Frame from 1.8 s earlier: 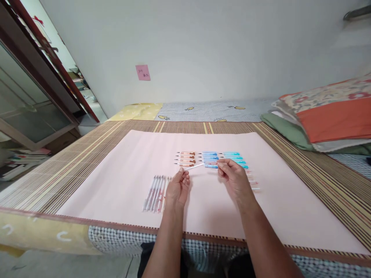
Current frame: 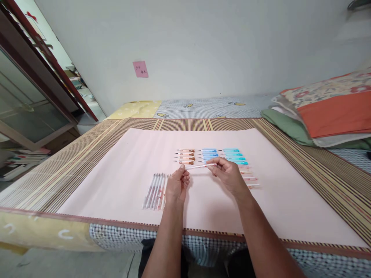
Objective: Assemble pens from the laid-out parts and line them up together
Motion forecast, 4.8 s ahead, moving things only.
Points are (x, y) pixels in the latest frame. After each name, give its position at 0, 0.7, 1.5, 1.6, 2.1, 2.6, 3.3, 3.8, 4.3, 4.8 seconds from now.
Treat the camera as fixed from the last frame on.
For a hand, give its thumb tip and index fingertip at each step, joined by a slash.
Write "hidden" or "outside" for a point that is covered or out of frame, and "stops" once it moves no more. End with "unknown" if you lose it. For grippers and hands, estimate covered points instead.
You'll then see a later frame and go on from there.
white and pink pen barrel: (205, 165) (201, 166) (199, 166) (200, 166) (198, 166) (197, 167) (198, 167) (198, 169) (197, 179) (187, 187)
left hand: (186, 163)/(185, 170) (188, 166)/(185, 161) (189, 166)/(184, 165) (190, 169)/(185, 162) (187, 166)/(182, 162) (186, 165)/(182, 163) (184, 164)/(182, 161) (188, 165)/(186, 163) (185, 164)/(182, 171) (146, 163)/(150, 167)
right hand: (208, 166)/(207, 164) (209, 165)/(209, 164) (207, 166)/(207, 165) (208, 166)/(207, 165) (207, 166)/(206, 165) (204, 167)/(203, 166) (205, 166)/(205, 167) (206, 168)/(207, 170) (199, 172)/(200, 175) (181, 189)/(185, 187)

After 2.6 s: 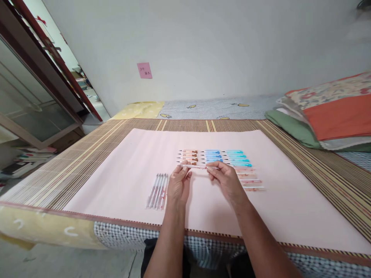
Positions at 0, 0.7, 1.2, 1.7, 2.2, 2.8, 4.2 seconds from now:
white and pink pen barrel: (201, 168) (201, 167) (201, 169) (200, 180) (190, 188) (180, 195) (174, 195)
left hand: (189, 166)/(185, 164) (187, 165)/(185, 161) (192, 166)/(189, 164) (189, 164)/(185, 172) (150, 163)/(153, 167) (131, 174)/(133, 174) (136, 173)/(139, 174)
right hand: (208, 168)/(207, 167) (209, 167)/(208, 168) (209, 169)/(210, 171) (202, 173)/(203, 176) (184, 189)/(188, 188) (176, 195)/(178, 182) (177, 199)/(175, 200)

